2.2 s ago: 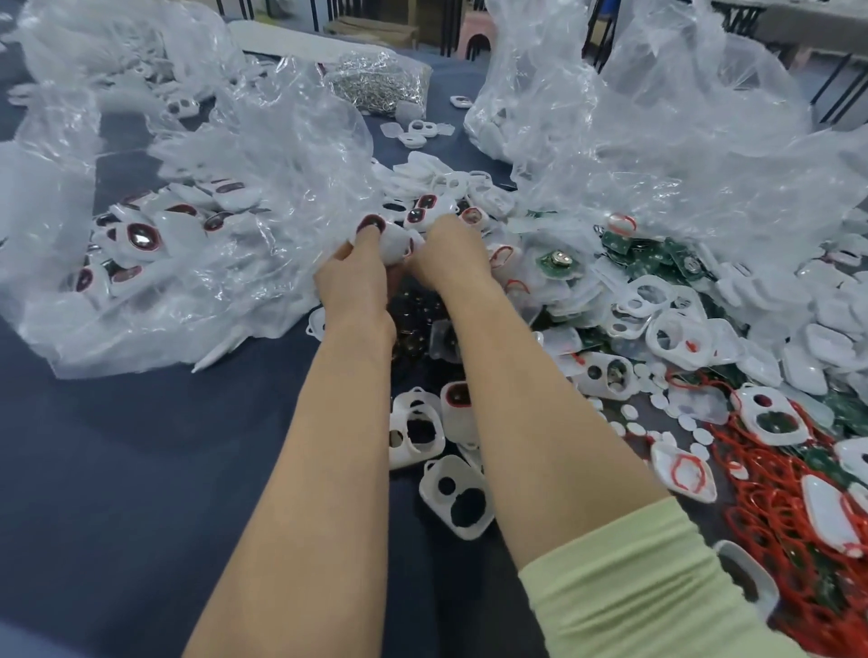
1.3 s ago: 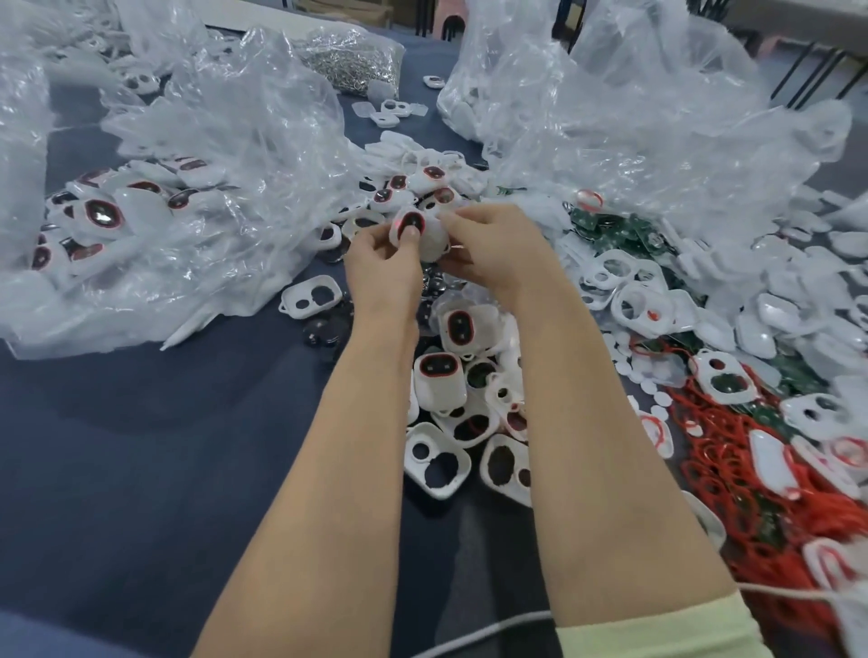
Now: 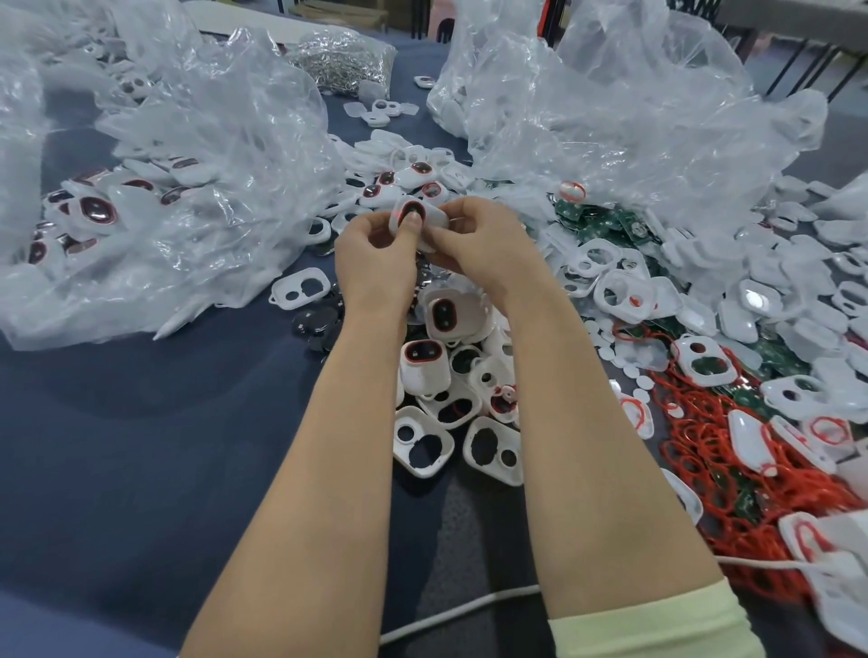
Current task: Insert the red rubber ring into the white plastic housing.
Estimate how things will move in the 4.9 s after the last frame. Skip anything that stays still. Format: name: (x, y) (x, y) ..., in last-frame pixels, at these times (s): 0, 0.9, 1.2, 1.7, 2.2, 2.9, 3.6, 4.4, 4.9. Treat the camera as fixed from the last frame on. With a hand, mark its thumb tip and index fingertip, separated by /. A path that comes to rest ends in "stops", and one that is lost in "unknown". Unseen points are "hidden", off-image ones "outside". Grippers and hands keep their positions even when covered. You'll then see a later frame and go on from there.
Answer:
white housing with red-rimmed black face: (416, 220) (399, 206) (398, 197) (409, 183) stops
white plastic housing shell: hidden hidden hidden hidden (354, 224) (400, 203) (504, 237) (618, 284) (615, 291)
left hand: (415, 208)/(408, 216) (391, 199)/(389, 200) (394, 199)/(392, 196) (370, 206)/(375, 196) (306, 212)/(310, 187) (383, 200)/(398, 197) (481, 228)/(489, 220) (603, 279)/(618, 277) (609, 284)/(609, 277)
right hand: (425, 233)/(426, 224) (408, 215)/(407, 210) (406, 201)/(409, 198) (433, 194)/(437, 181) (380, 235)/(359, 212) (417, 184)/(415, 192) (524, 305)/(525, 300) (642, 291)/(648, 292) (641, 298)/(638, 300)

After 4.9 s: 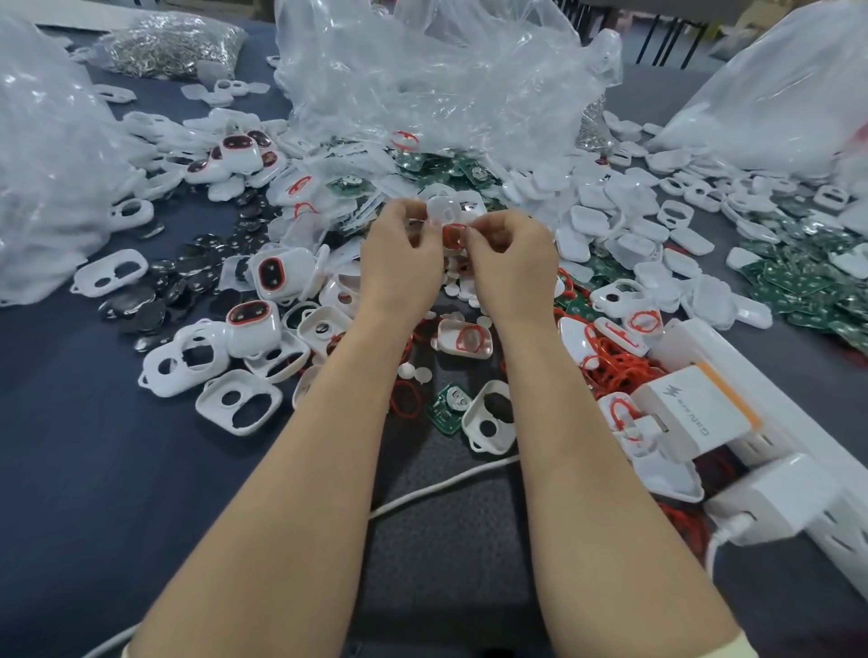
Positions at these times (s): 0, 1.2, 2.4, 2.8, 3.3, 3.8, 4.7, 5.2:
left hand: (434, 217)/(434, 210) (429, 231)/(439, 220) (458, 245)/(436, 227) (454, 244)/(439, 232) (437, 232)/(434, 229) (441, 234)/(434, 229) (450, 229)/(437, 227) (458, 243)/(437, 232)

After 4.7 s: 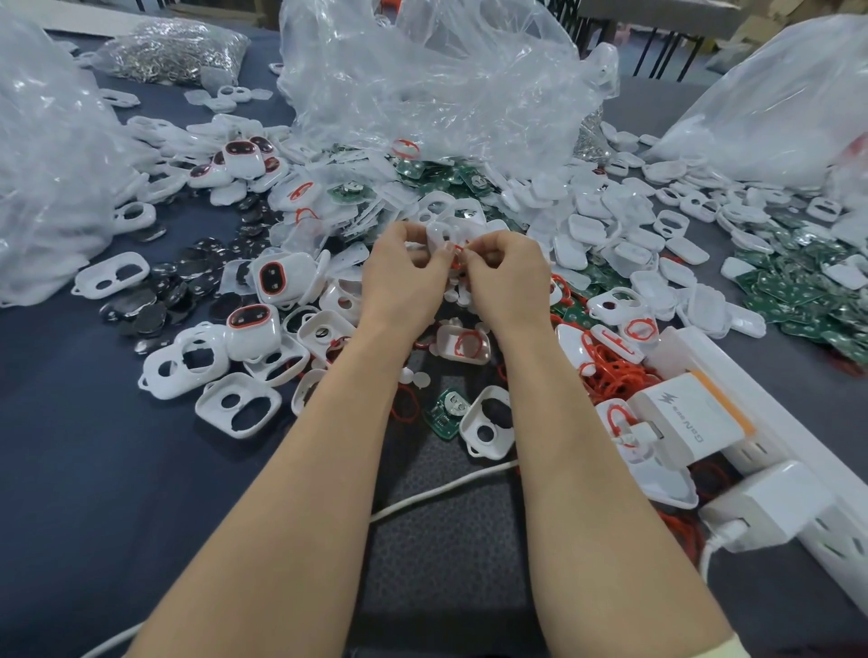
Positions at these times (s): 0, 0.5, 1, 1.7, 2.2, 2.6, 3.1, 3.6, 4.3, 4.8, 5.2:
left hand: (450, 237)/(437, 234) (458, 250)/(437, 239) (445, 254)/(437, 234) (437, 238)/(443, 226) (455, 235)/(445, 230) (447, 244)/(439, 234) (431, 242)/(431, 235) (430, 242)/(435, 234) (433, 238)/(433, 234) (446, 250)/(437, 243) (426, 239)/(425, 239)

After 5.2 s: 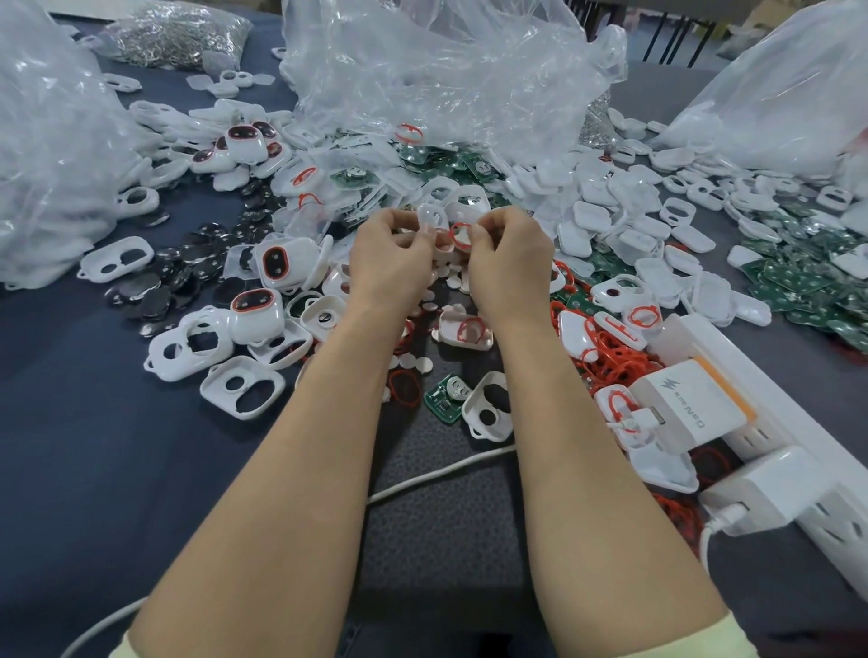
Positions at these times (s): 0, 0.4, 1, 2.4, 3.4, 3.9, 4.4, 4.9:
left hand: (431, 224)/(429, 224) (432, 227)/(434, 223) (431, 227)/(431, 220) (426, 224)/(427, 222) (429, 222)/(429, 223) (451, 224)/(433, 224) (439, 234)/(430, 232) (432, 228)/(432, 228)
right hand: (479, 220)/(476, 225) (469, 223)/(466, 227) (468, 228)/(466, 232) (468, 225)/(466, 229) (463, 227)/(463, 229) (462, 228)/(462, 232) (456, 233)/(456, 234) (468, 226)/(467, 226)

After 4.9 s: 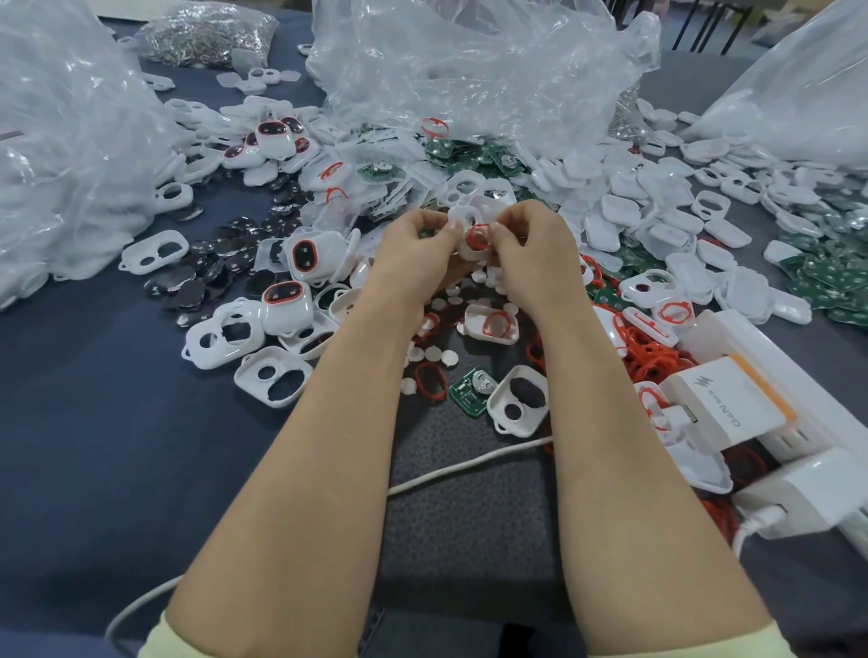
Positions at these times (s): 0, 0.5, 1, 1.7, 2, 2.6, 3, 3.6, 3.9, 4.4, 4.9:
white plastic housing shell: (469, 232) (468, 232) (464, 235) (466, 235) (465, 235) (467, 238) (465, 236) (468, 221) (470, 219) (475, 211) (368, 147)
red rubber ring: (477, 237) (477, 242) (473, 243) (473, 243) (473, 242) (474, 246) (474, 248) (472, 230) (474, 230) (489, 211) (392, 182)
left hand: (456, 223)/(456, 223) (475, 223)/(461, 225) (464, 230)/(455, 229) (454, 222)/(455, 221) (453, 224)/(455, 223) (459, 226)/(457, 227) (474, 232)/(459, 227) (466, 224)/(459, 213) (468, 223)/(463, 212) (480, 191)/(483, 208) (361, 121)/(359, 131)
right hand: (493, 221)/(491, 221) (490, 225)/(486, 228) (485, 229)/(486, 230) (486, 228)/(484, 230) (486, 226)/(486, 230) (489, 229)/(486, 231) (489, 230)/(486, 233) (482, 228)/(471, 229) (486, 228)/(476, 230) (487, 207)/(485, 214) (423, 225)/(424, 231)

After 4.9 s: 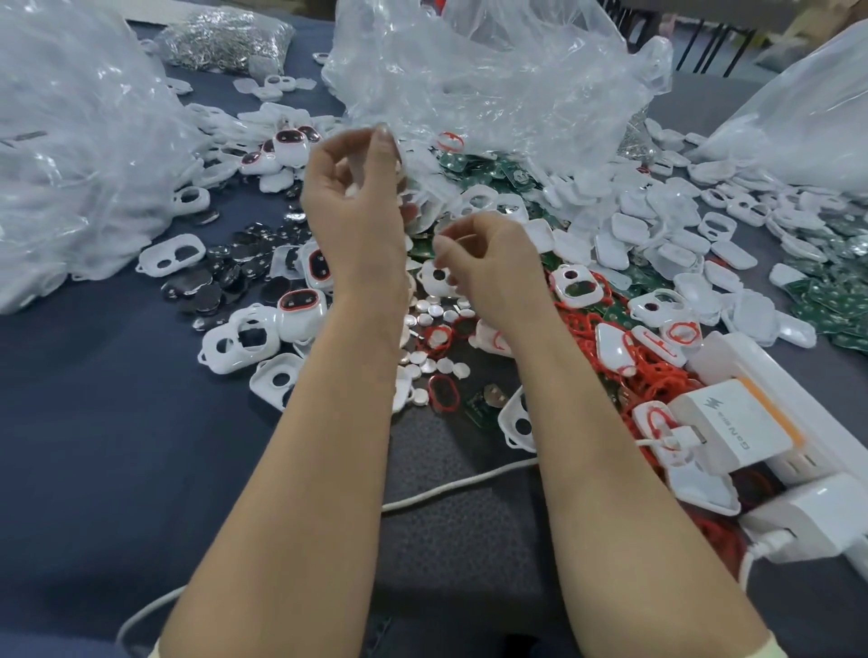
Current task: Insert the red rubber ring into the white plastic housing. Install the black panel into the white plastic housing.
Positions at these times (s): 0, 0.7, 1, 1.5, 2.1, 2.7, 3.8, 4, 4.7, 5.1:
white plastic housing shell: (389, 160) (232, 123) (397, 173) (473, 213) (475, 218) (452, 218) (493, 199) (490, 213) (438, 199) (456, 218)
red rubber ring: (410, 194) (253, 142) (405, 185) (467, 227) (470, 234) (447, 229) (491, 208) (490, 221) (437, 216) (441, 220)
black oval panel: hidden hidden (472, 200) (478, 226) (470, 232) (447, 228) (491, 208) (490, 221) (437, 215) (441, 220)
left hand: (383, 135)/(382, 144) (217, 115)/(207, 114) (387, 168)/(380, 168) (462, 241)/(470, 219) (465, 238)/(467, 222) (439, 226)/(445, 215) (469, 205)/(479, 202) (470, 212)/(475, 204) (442, 208)/(441, 193) (455, 223)/(450, 200)
right hand: (438, 237)/(438, 242) (270, 216)/(277, 219) (481, 195)/(466, 178) (485, 218)/(487, 215) (480, 221)/(486, 217) (468, 216)/(473, 213) (503, 208)/(505, 198) (506, 211)/(513, 206) (490, 296)/(485, 287) (514, 218)/(509, 213)

